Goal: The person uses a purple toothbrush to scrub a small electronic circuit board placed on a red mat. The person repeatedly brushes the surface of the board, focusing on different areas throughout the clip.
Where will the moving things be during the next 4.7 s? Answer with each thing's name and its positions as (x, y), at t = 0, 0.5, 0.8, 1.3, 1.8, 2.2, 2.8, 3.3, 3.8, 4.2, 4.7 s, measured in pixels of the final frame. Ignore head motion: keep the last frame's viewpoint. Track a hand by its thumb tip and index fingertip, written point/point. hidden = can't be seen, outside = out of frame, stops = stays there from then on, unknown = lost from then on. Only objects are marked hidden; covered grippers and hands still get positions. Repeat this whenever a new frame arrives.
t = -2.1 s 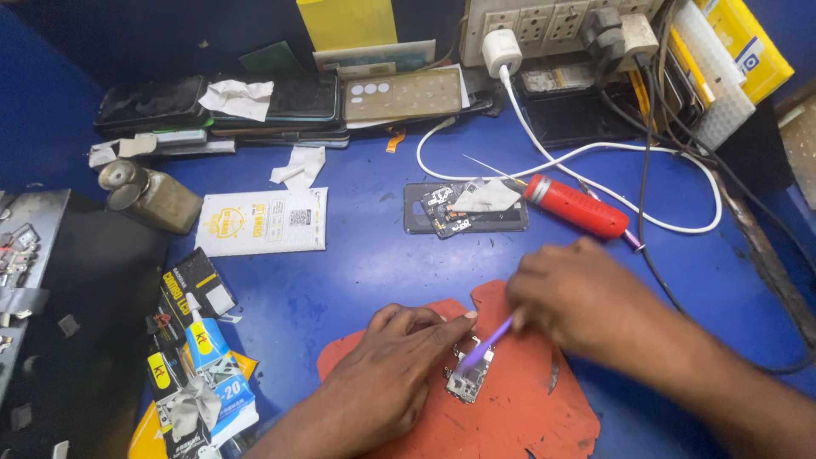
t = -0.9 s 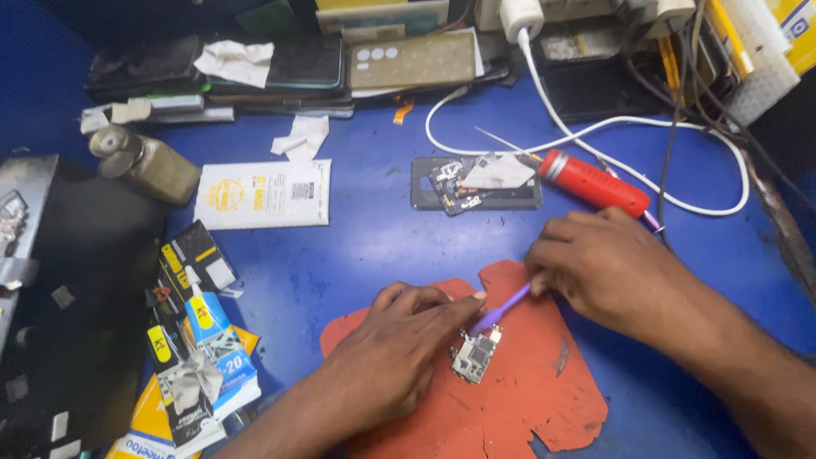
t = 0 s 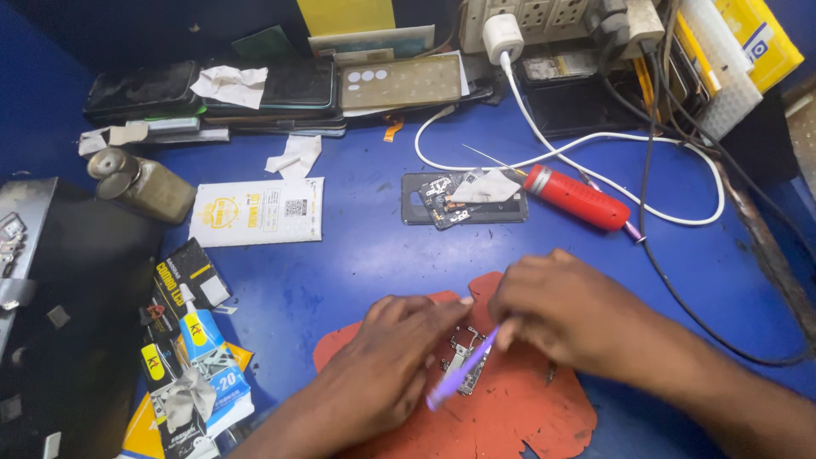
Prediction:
purple toothbrush: (472, 361) (374, 338) (390, 263) (423, 298) (415, 328) (431, 327) (426, 342) (430, 347) (449, 348) (426, 332) (440, 341)
small circuit board: (465, 363) (464, 367) (466, 366) (460, 332) (459, 338) (461, 338) (462, 337) stops
left hand: (430, 368)/(460, 304) (414, 343)/(436, 328) (377, 296)/(370, 279) (392, 317)/(384, 306) (382, 340)/(384, 340) (366, 349)/(393, 328) (367, 354)/(398, 332) (376, 357)/(400, 343) (396, 349)/(422, 337) (387, 344)/(407, 330) (408, 350)/(411, 336)
right hand: (499, 344)/(506, 327) (485, 335)/(479, 319) (496, 373)/(453, 322) (485, 352)/(473, 302) (490, 360)/(471, 313) (487, 365)/(477, 317) (494, 367)/(464, 320) (494, 372)/(472, 322) (492, 377)/(465, 321) stops

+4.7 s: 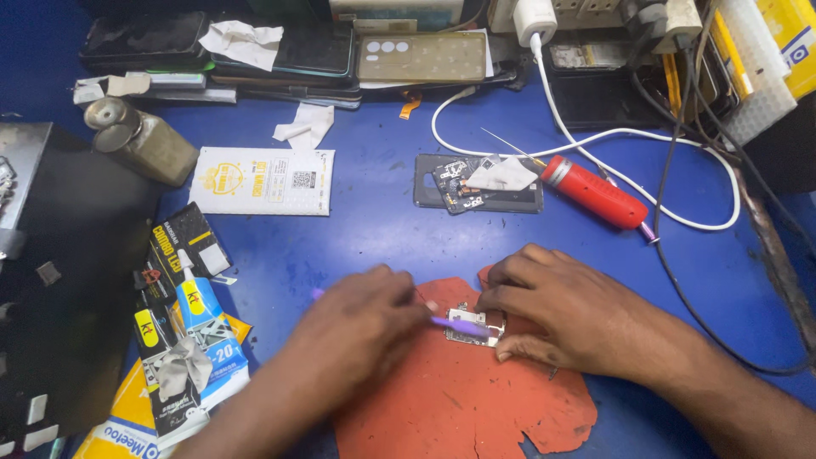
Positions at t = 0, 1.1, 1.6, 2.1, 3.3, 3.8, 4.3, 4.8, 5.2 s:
purple toothbrush: (449, 324) (451, 328) (449, 328) (436, 318) (453, 318) (460, 326) (433, 309) (447, 327) (438, 317)
right hand: (498, 365)/(476, 309) (504, 364)/(483, 309) (525, 305)/(502, 293) (519, 305)/(505, 290) (509, 305)/(499, 289) stops

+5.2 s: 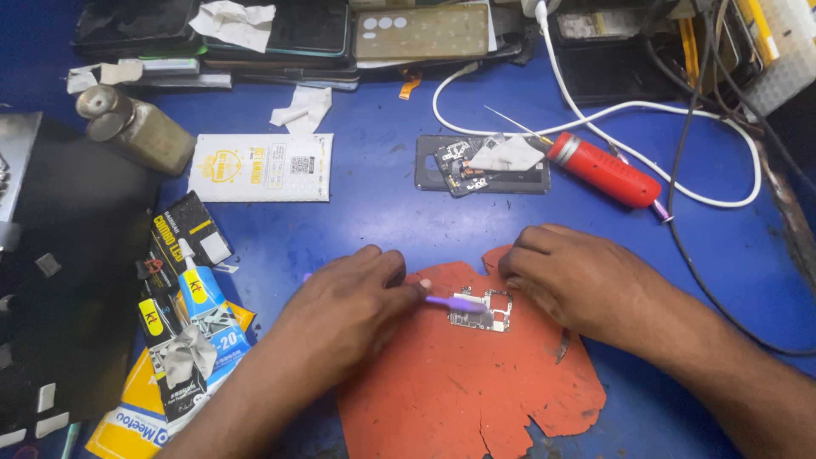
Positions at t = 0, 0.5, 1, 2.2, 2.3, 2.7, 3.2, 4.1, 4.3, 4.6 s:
purple toothbrush: (441, 301) (466, 318) (440, 309) (435, 304) (454, 318) (467, 324) (441, 299) (442, 298) (466, 315) (467, 316)
left hand: (411, 314)/(421, 304) (412, 323)/(442, 304) (403, 316)/(411, 303) (405, 310)/(415, 301) (415, 322)/(427, 309) (424, 330)/(439, 312) (410, 313)/(411, 305) (410, 314)/(415, 304) (405, 323)/(436, 301) (411, 326)/(435, 309)
right hand: (518, 290)/(505, 274) (519, 288)/(506, 274) (526, 291)/(503, 275) (533, 307)/(486, 297) (536, 311)/(485, 296) (533, 309)/(487, 296) (537, 308)/(484, 295) (533, 306)/(484, 296) (529, 307)/(485, 294) (519, 307)/(486, 295)

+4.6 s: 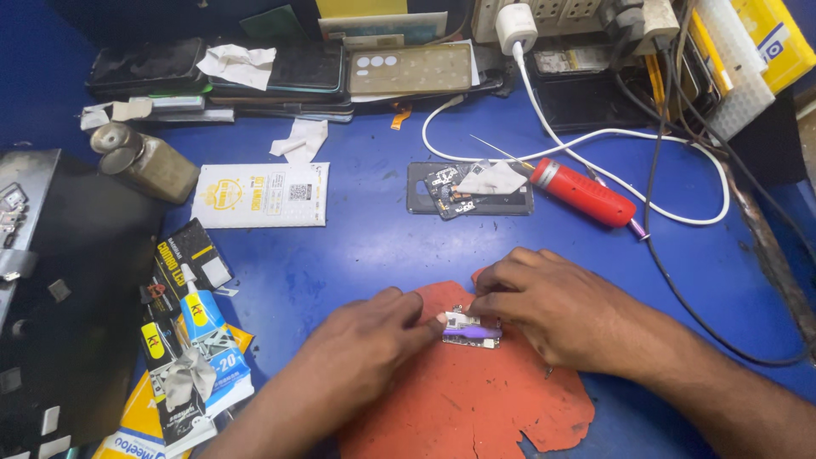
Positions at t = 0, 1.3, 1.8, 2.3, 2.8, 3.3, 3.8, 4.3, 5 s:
purple toothbrush: (458, 333) (458, 332) (433, 326) (457, 336) (434, 323) (459, 338) (442, 321) (438, 320) (433, 311)
left hand: (404, 344)/(427, 328) (402, 350)/(424, 331) (395, 338)/(405, 329) (399, 352)/(422, 333) (401, 337)/(416, 321) (396, 348)/(428, 328) (394, 334)/(424, 310) (401, 332)/(424, 310) (397, 333)/(415, 307)
right hand: (507, 324)/(475, 313) (514, 323)/(473, 314) (520, 323)/(475, 314) (510, 324)/(473, 313) (524, 325)/(477, 313) (521, 324)/(471, 310) (519, 323)/(477, 316) (520, 324)/(479, 313) (511, 320)/(476, 312)

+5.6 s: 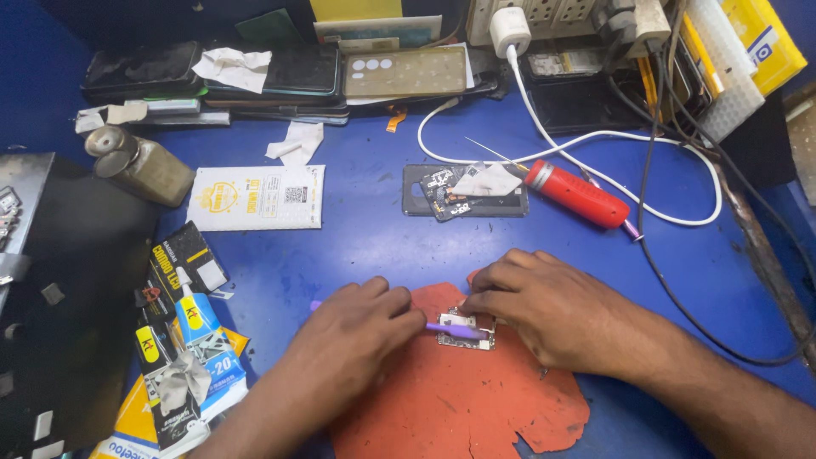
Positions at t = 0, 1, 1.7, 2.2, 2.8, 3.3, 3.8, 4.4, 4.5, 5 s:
purple toothbrush: (441, 329) (421, 311) (432, 326) (417, 312) (426, 313) (434, 324) (444, 328) (446, 336) (426, 318) (446, 335)
left hand: (392, 343)/(403, 332) (385, 340)/(394, 328) (390, 338)/(407, 324) (382, 335)/(390, 322) (379, 338)/(395, 325) (382, 338)/(405, 326) (380, 337)/(411, 326) (381, 344)/(410, 332) (388, 338)/(402, 325) (378, 345)/(412, 329)
right hand: (514, 328)/(469, 308) (501, 322)/(466, 310) (507, 323)/(462, 308) (503, 322)/(468, 310) (515, 307)/(492, 289) (514, 307)/(496, 291) (516, 304)/(506, 291) stops

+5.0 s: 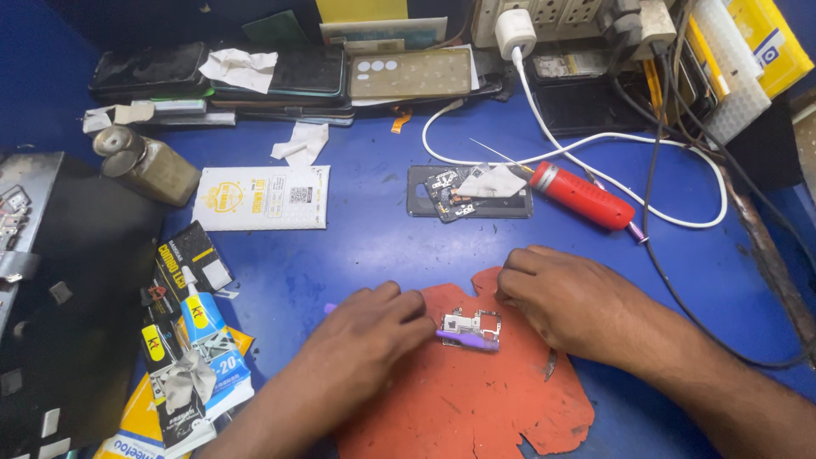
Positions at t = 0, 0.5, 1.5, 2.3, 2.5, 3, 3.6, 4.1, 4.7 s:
purple toothbrush: (453, 335) (438, 320) (449, 333) (431, 315) (441, 325) (446, 330) (440, 324) (422, 315) (422, 327)
left hand: (385, 346)/(419, 330) (390, 345)/(410, 326) (385, 342)/(413, 331) (390, 339)/(404, 321) (390, 337)/(413, 325) (385, 340)/(416, 326) (380, 340)/(406, 324) (381, 335)/(397, 322) (385, 343)/(392, 333)

